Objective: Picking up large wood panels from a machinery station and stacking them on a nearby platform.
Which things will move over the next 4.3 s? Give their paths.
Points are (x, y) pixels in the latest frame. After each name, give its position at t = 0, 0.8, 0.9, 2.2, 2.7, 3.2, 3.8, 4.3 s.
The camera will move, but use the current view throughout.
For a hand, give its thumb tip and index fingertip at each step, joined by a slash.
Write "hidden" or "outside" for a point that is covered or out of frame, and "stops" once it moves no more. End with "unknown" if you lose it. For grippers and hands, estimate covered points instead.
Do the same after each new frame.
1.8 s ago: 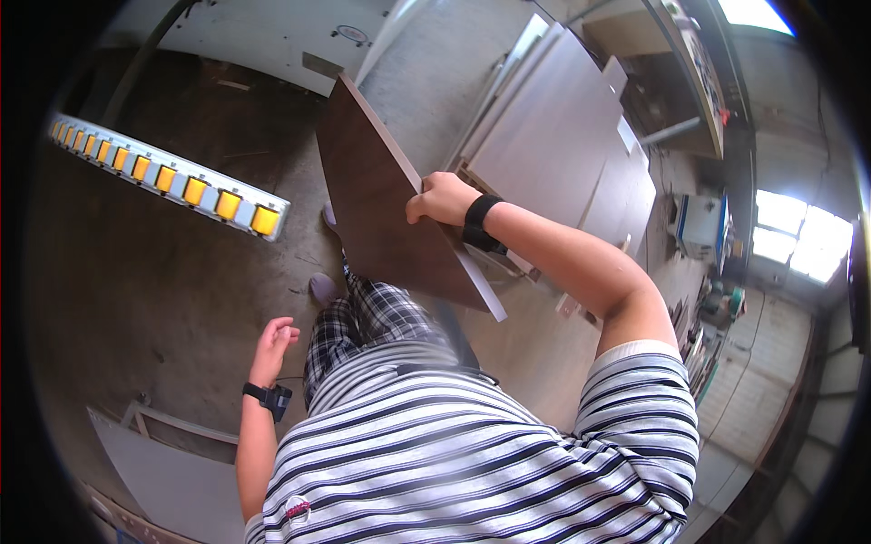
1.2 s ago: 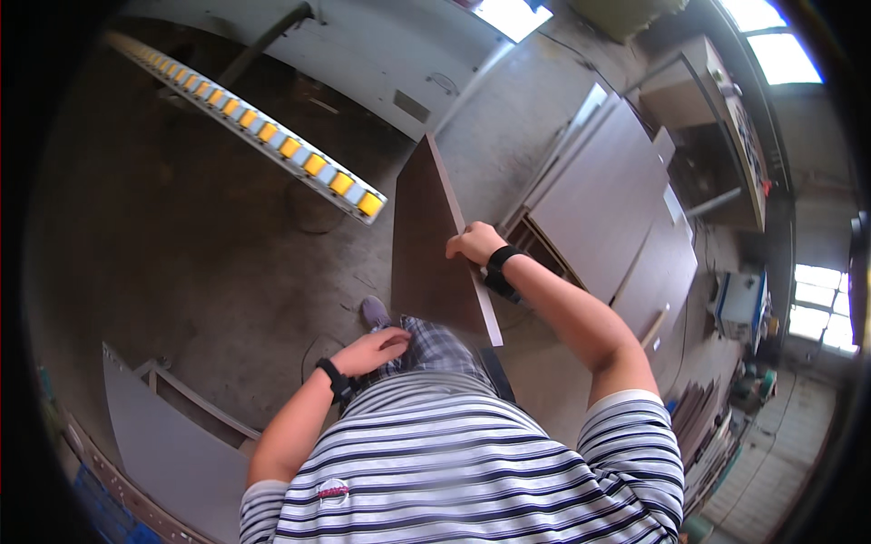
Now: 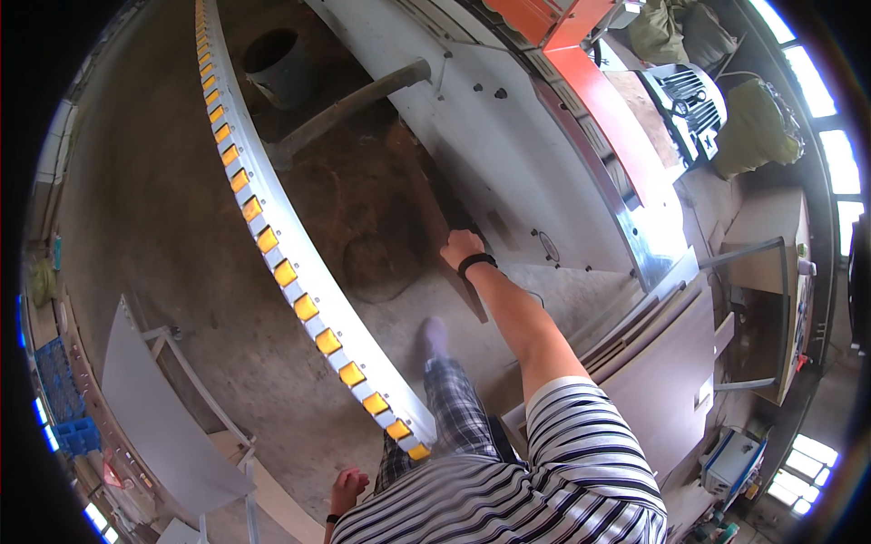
small dark brown wood panel: (442, 231) (456, 202) (446, 201) (462, 231) stops
left hand: (353, 474)/(358, 471) (371, 467)/(369, 463) (370, 464)/(370, 463) unknown
right hand: (447, 246)/(453, 245) (476, 205)/(477, 203) (472, 208)/(472, 201) (354, 476)/(345, 457) outside outside (311, 538)/(318, 535) outside

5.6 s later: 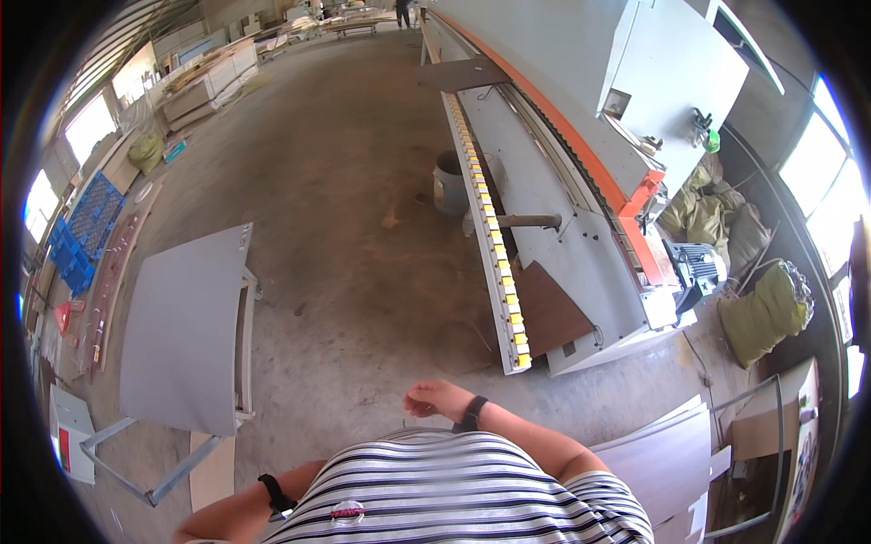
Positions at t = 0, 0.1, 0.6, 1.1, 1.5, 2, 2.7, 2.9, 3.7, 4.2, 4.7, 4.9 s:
large brown angled wood panel with white label: (460, 75) (460, 75) (460, 75) (460, 75) (460, 75) (460, 75) (460, 75) (460, 75) (460, 75) (460, 75) (460, 75) (539, 280)
left hand: (344, 480)/(353, 469) (340, 477)/(347, 466) (335, 461)/(337, 462) (359, 486)/(366, 482) (426, 433)/(429, 428) (462, 463)/(466, 459) (405, 417)/(406, 418) (403, 415)/(404, 415) (412, 369)/(414, 372) (400, 285)/(403, 285) (403, 232)/(396, 226) (411, 241)/(405, 244)
right hand: (413, 392)/(407, 400) (415, 391)/(408, 399) (432, 411)/(423, 416) (501, 436)/(497, 437) (740, 506)/(732, 502) (522, 523)/(515, 522) (500, 483)/(493, 484) (498, 484)/(491, 483) (508, 481)/(503, 481) (518, 455)/(507, 457) (549, 415)/(542, 414) (557, 405)/(552, 403)

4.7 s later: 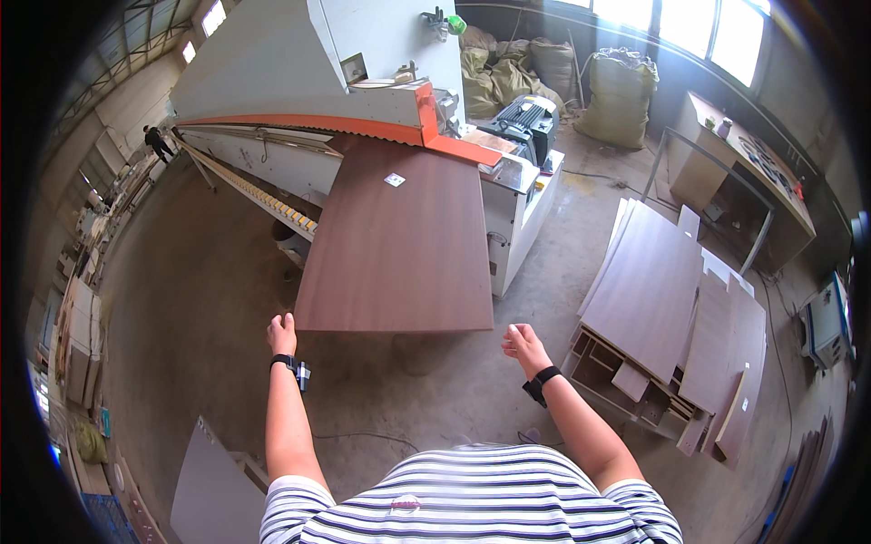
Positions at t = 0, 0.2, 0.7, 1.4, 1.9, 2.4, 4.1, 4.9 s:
large brown angled wood panel with white label: (400, 238) (404, 248) (460, 273) (540, 301) (631, 352) (663, 388) (660, 333) (652, 337)
small taped wood offcut: (342, 143) (324, 141) (366, 143) (501, 167) (704, 229) (711, 271) (628, 217) (604, 182)
left hand: (288, 314)/(280, 315) (298, 315)/(298, 321) (365, 327)/(376, 331) (442, 309)/(451, 316) (528, 351)/(537, 358) (585, 365)/(586, 372) (618, 234)/(610, 235) (599, 176)/(599, 180)
right hand: (512, 327)/(508, 331) (509, 314)/(506, 316) (565, 330)/(564, 339) (636, 364)/(626, 374) (676, 432)/(668, 446) (674, 472)/(663, 485) (623, 447)/(623, 464) (621, 453)/(624, 476)

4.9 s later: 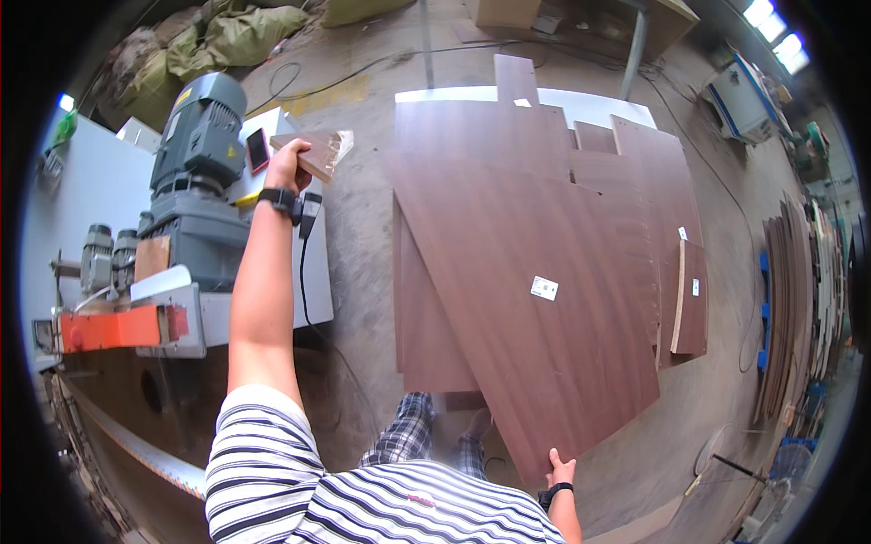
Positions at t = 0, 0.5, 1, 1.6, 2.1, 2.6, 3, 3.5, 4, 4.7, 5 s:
large brown angled wood panel with white label: (531, 302) (551, 276) (558, 285) (521, 315) (460, 328) (454, 338) (450, 343) (458, 355) (472, 410) (680, 499) (708, 490)
small taped wood offcut: (316, 152) (350, 402) (287, 422) hidden hidden hidden hidden hidden hidden hidden hidden
left hand: (307, 144)/(311, 147) (345, 398)/(350, 398) (314, 436)/(319, 433) (457, 452)/(457, 445) (364, 463)/(367, 456) (383, 480)/(399, 472) (362, 480)/(380, 472) (357, 479)/(373, 477) (351, 492)/(365, 488) (503, 473)/(501, 449) (636, 441)/(636, 425)
right hand: (552, 450)/(571, 454) (555, 441)/(556, 451) (562, 442)/(562, 449) (527, 451)/(527, 454) (668, 362)/(669, 364) (531, 282)/(547, 259) (519, 318)/(539, 288) (514, 323)/(524, 313) (570, 377)/(566, 371) (672, 526)/(667, 511) (673, 529)/(668, 518)

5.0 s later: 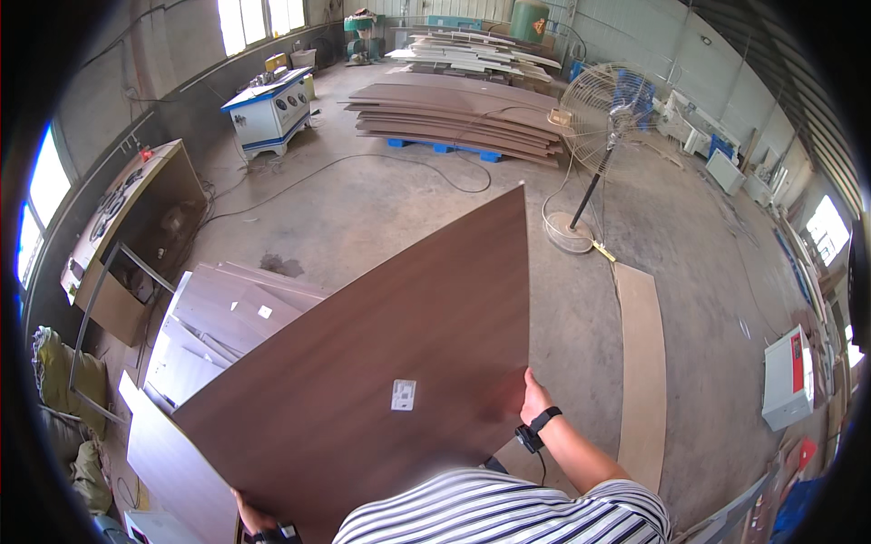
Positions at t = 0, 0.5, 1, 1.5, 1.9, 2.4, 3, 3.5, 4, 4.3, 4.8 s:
large brown angled wood panel with white label: (388, 374) (412, 250) (412, 171) (394, 122) (385, 103) (386, 98) (395, 100) (402, 94) (402, 94) hidden hidden
left hand: (232, 490)/(244, 476) (259, 329)/(273, 334) (291, 202)/(296, 218) (302, 146)/(305, 157) (311, 114)/(311, 125) (326, 104)/(329, 109) (352, 100)/(351, 107) (363, 106)/(362, 108) (363, 126)/(363, 127) (415, 135)/(414, 136) (476, 158)/(476, 159)
right hand: (529, 372)/(514, 375) (525, 259)/(520, 274) (497, 188)/(492, 197) (456, 133)/(455, 140) (434, 111)/(431, 116) (426, 105)/(422, 110) (425, 106)/(424, 112) (410, 96)/(411, 102) (391, 157)/(390, 157) (407, 145)/(406, 146) (376, 183)/(378, 180)

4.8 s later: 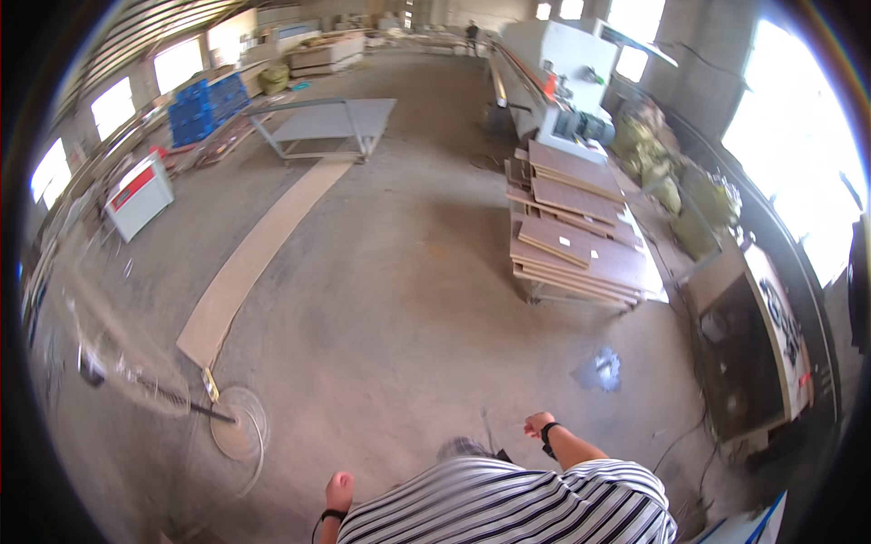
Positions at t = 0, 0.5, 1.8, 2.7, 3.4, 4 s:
left hand: (348, 479)/(348, 480) (343, 353)/(342, 355) (362, 147)/(361, 149) (344, 104)/(338, 106) (340, 113)/(335, 114) (337, 114)/(337, 110)
right hand: (523, 418)/(522, 424) (457, 334)/(459, 338) (458, 170)/(457, 172) (432, 140)/(431, 144) (446, 159)/(448, 163) (438, 152)/(439, 156)

